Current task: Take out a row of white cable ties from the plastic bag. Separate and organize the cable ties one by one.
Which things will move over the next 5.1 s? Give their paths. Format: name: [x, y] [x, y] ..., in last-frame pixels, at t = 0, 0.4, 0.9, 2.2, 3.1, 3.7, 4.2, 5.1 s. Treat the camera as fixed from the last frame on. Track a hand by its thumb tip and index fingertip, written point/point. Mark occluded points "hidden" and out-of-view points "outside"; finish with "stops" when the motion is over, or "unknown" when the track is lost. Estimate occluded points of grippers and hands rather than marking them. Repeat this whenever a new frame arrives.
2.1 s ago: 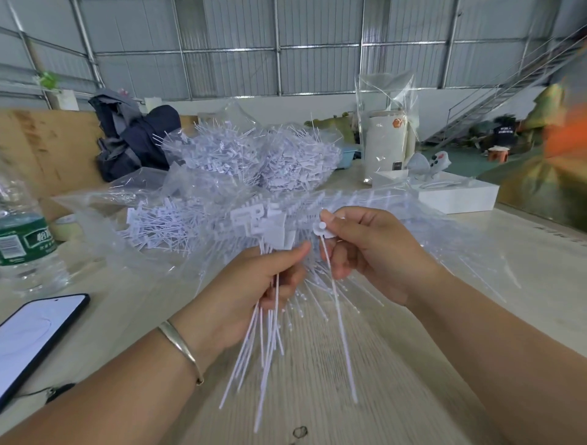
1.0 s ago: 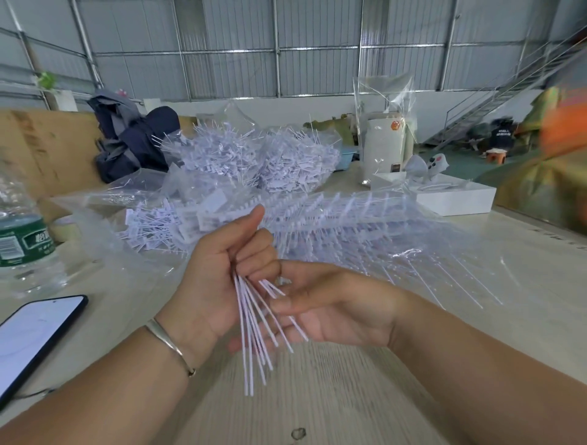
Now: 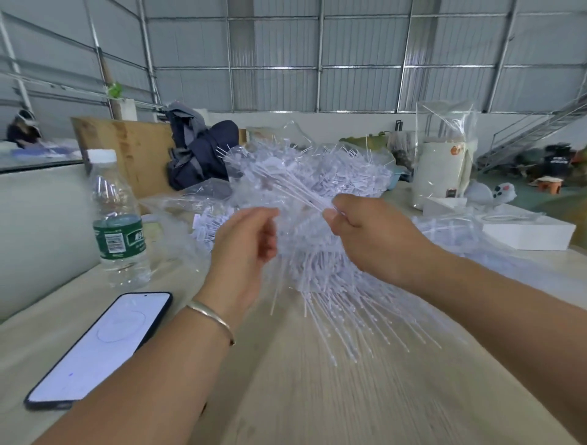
row of white cable ties: hidden hidden hidden hidden hidden hidden [368, 298] [483, 258]
clear plastic bag of cable tie rows: [417, 257] [417, 257] [417, 257] [418, 263] [424, 244] [417, 248] [425, 256] [489, 282]
left hand: [279, 213]/[272, 217] [199, 242]/[199, 239] [220, 245]/[218, 244] [301, 262]/[313, 270] [316, 236]/[322, 242] [320, 259]/[327, 253] [316, 271]/[328, 254] [305, 239]/[331, 241]
right hand: [323, 207]/[348, 228] [251, 211]/[252, 227] [255, 221]/[250, 216] [369, 308]/[352, 283] [352, 261]/[353, 255] [339, 260]/[344, 256] [373, 286]/[368, 277] [474, 234]/[512, 233]

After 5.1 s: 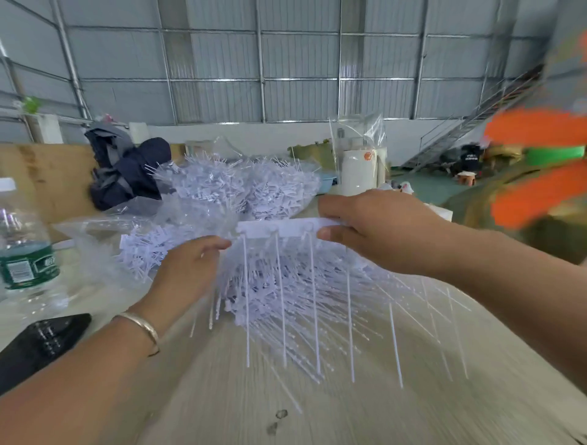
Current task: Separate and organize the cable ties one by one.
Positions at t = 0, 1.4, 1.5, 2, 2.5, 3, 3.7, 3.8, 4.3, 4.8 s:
row of white cable ties: [321, 243] [299, 266] [297, 268] [296, 276] [292, 280] [293, 274] [295, 270] [295, 268] [292, 271] [293, 276]
left hand: [215, 245]/[237, 245] [264, 269]/[267, 261] [264, 270]/[265, 263] [274, 284]/[282, 278] [257, 253]/[253, 268] [254, 249]/[268, 266] [263, 267]/[263, 278] [261, 265]/[256, 275] [256, 262]/[254, 267] [253, 248]/[253, 262]
right hand: [314, 226]/[337, 222] [287, 243]/[308, 268] [282, 247]/[303, 268] [275, 258]/[279, 273] [284, 250]/[284, 262] [299, 251]/[291, 252] [284, 248]/[313, 247] [284, 250]/[312, 252] [278, 252]/[312, 266] [283, 253]/[303, 265]

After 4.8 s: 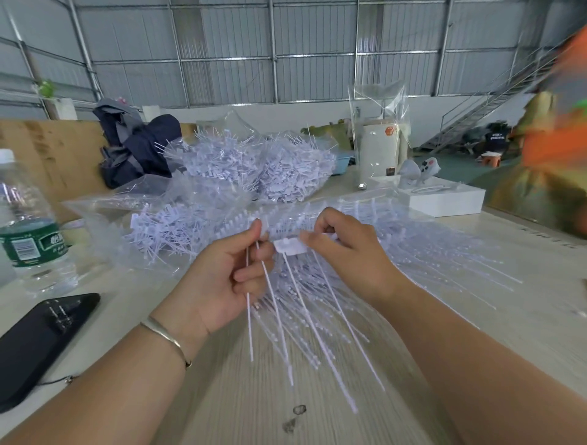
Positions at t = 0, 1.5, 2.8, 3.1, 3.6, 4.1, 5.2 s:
row of white cable ties: [312, 257] [305, 249] [309, 259] [305, 258] [301, 255] [300, 251] [307, 260]
left hand: [267, 225]/[266, 240] [274, 232]/[253, 249] [268, 233]/[264, 248] [287, 241]/[274, 254] [274, 246]/[272, 254] [275, 237]/[259, 252] [266, 230]/[280, 236]
right hand: [300, 231]/[322, 245] [303, 223]/[338, 237] [317, 233]/[327, 247] [312, 236]/[319, 249] [311, 229]/[337, 245] [299, 232]/[322, 244] [315, 232]/[314, 238]

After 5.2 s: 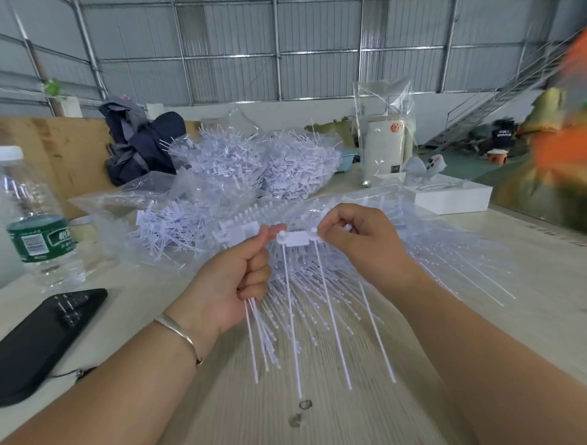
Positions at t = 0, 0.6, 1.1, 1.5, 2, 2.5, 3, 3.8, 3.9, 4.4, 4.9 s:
row of white cable ties: [312, 257] [301, 253] [297, 254] [292, 259] [300, 260] [310, 253] [300, 258] [302, 263] [304, 260] [298, 260] [278, 273]
left hand: [272, 226]/[285, 233] [281, 240]/[265, 249] [293, 245]/[285, 244] [295, 236]/[295, 246] [287, 249]/[262, 259] [293, 234]/[266, 249] [292, 234]/[292, 250] [299, 246]/[312, 251] [296, 240]/[309, 247] [296, 255]/[278, 258] [295, 244]/[285, 250]
right hand: [320, 229]/[319, 234] [312, 224]/[331, 236] [306, 231]/[309, 229] [296, 243]/[310, 246] [318, 235]/[305, 242] [332, 232]/[316, 229] [306, 241]/[302, 235] [309, 244]/[304, 236] [311, 240]/[305, 233] [320, 235]/[305, 239] [317, 235]/[309, 222]

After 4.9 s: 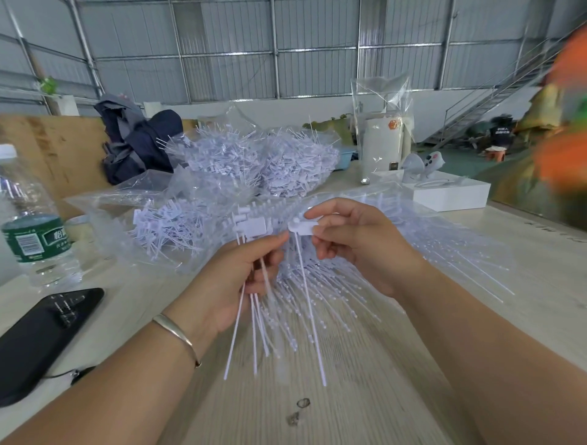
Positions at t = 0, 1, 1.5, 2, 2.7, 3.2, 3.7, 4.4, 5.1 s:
row of white cable ties: [275, 271] [246, 285] [244, 263] [251, 257] [324, 141] [167, 186] hidden hidden hidden
clear plastic bag of cable tie rows: [367, 232] [367, 232] [367, 232] [367, 232] [367, 232] [367, 232] [367, 232] [350, 220] [348, 223]
left hand: [292, 241]/[283, 248] [262, 215]/[282, 243] [216, 189]/[253, 204] [216, 196]/[269, 226] [255, 222]/[286, 256] [215, 227]/[251, 246] [231, 226]/[255, 246] [286, 263]/[279, 227] [268, 244]/[279, 245]
right hand: [315, 232]/[306, 220] [381, 218]/[354, 192] [270, 277]/[260, 277] [266, 285]/[253, 289] [339, 170]/[339, 196] [188, 194]/[198, 206] [203, 177]/[226, 188] [344, 249]/[344, 262] [356, 236]/[336, 205]

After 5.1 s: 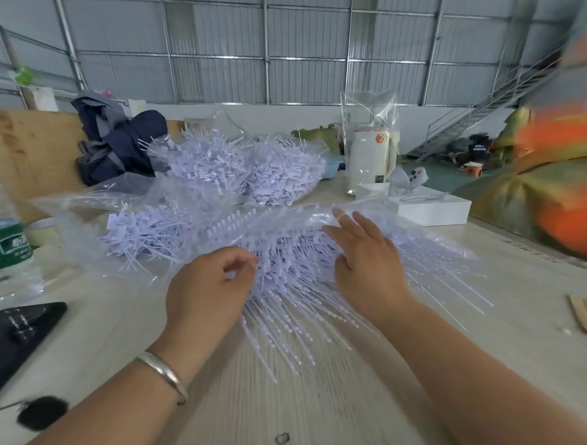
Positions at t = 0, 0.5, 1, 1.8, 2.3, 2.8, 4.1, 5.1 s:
short row of white cable ties: hidden hidden hidden hidden hidden [320, 282] [301, 290] [304, 284]
left hand: [251, 259]/[263, 261] [266, 269]/[273, 247] [248, 260]/[258, 255] [311, 312]/[296, 264] [300, 270]/[299, 265] [277, 271]/[290, 272] [300, 271]/[304, 270] [277, 248]/[276, 267]
right hand: [342, 253]/[322, 220] [358, 267]/[351, 250] [341, 278]/[341, 267] [393, 257]/[351, 239] [390, 233]/[324, 210] [272, 286]/[249, 228] [293, 270]/[285, 276] [310, 261]/[312, 255]

